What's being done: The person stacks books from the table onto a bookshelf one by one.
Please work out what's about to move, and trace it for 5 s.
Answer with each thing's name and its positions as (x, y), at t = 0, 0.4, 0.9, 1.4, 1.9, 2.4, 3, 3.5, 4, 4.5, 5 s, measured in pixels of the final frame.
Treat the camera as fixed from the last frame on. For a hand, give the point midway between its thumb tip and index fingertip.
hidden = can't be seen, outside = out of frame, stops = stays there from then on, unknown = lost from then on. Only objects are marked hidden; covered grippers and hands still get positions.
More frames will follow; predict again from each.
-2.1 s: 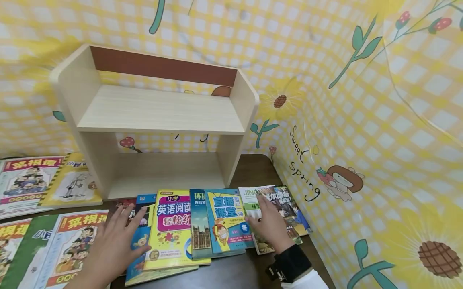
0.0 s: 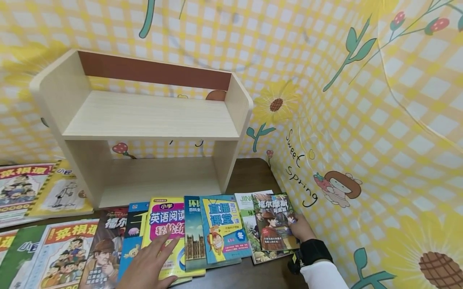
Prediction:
dark detective cartoon book: (276, 222) (269, 224) (234, 233) (201, 245) (193, 246) (184, 242) (175, 217) (165, 202) (158, 180) (157, 154) (157, 142)
left hand: (175, 257) (177, 255) (173, 242) (161, 239) (161, 242) (153, 237) (142, 222) (131, 210) (122, 189) (121, 160) (120, 146)
right hand: (281, 219) (281, 220) (246, 218) (215, 220) (204, 220) (199, 213) (212, 187) (205, 191) (197, 184) (194, 157) (192, 147)

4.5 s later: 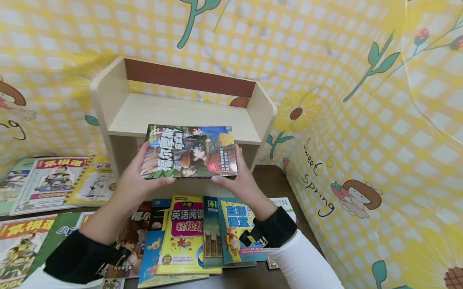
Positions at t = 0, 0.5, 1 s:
dark detective cartoon book: (190, 152) (190, 141) (189, 128)
left hand: (155, 156) (154, 144) (158, 134)
right hand: (219, 157) (216, 148) (212, 136)

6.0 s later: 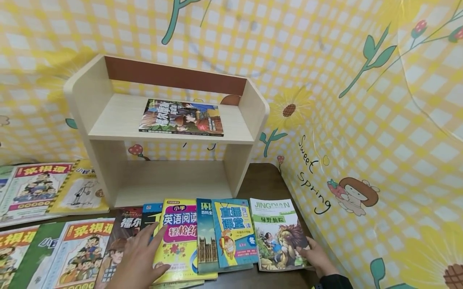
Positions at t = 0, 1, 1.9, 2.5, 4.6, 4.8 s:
white and green JINGDIAN book with a lion: (279, 234) (220, 246) (190, 241) (181, 214) (179, 182) (179, 180)
left hand: (164, 246) (172, 249) (147, 244) (141, 226) unknown
right hand: (291, 241) (241, 237) (217, 204) (213, 210) (199, 191) (199, 191)

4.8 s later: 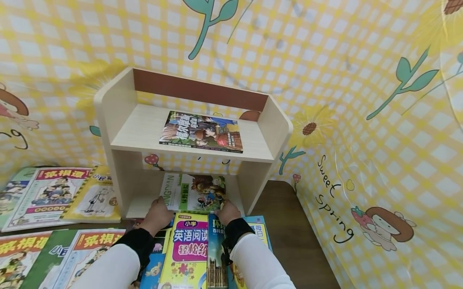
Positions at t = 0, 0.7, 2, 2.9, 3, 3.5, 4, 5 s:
light blue and yellow workbook: (257, 228) (257, 228) (251, 252) (250, 253) (250, 252) (253, 253) (225, 257) (210, 262)
left hand: (162, 202) (169, 198) (160, 242) (166, 253) (167, 254) (170, 257) (179, 253) (175, 260)
right hand: (212, 206) (215, 201) (261, 266) (261, 263) (263, 262) (271, 255) (249, 249) (234, 244)

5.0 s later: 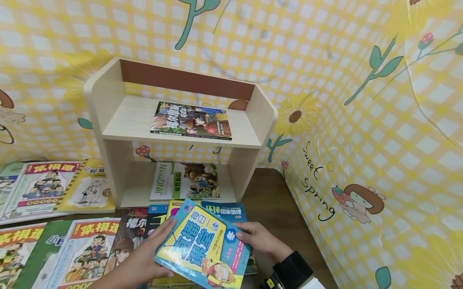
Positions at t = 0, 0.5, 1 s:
light blue and yellow workbook: (203, 245) (204, 235) hidden
right hand: (225, 227) (237, 201) unknown

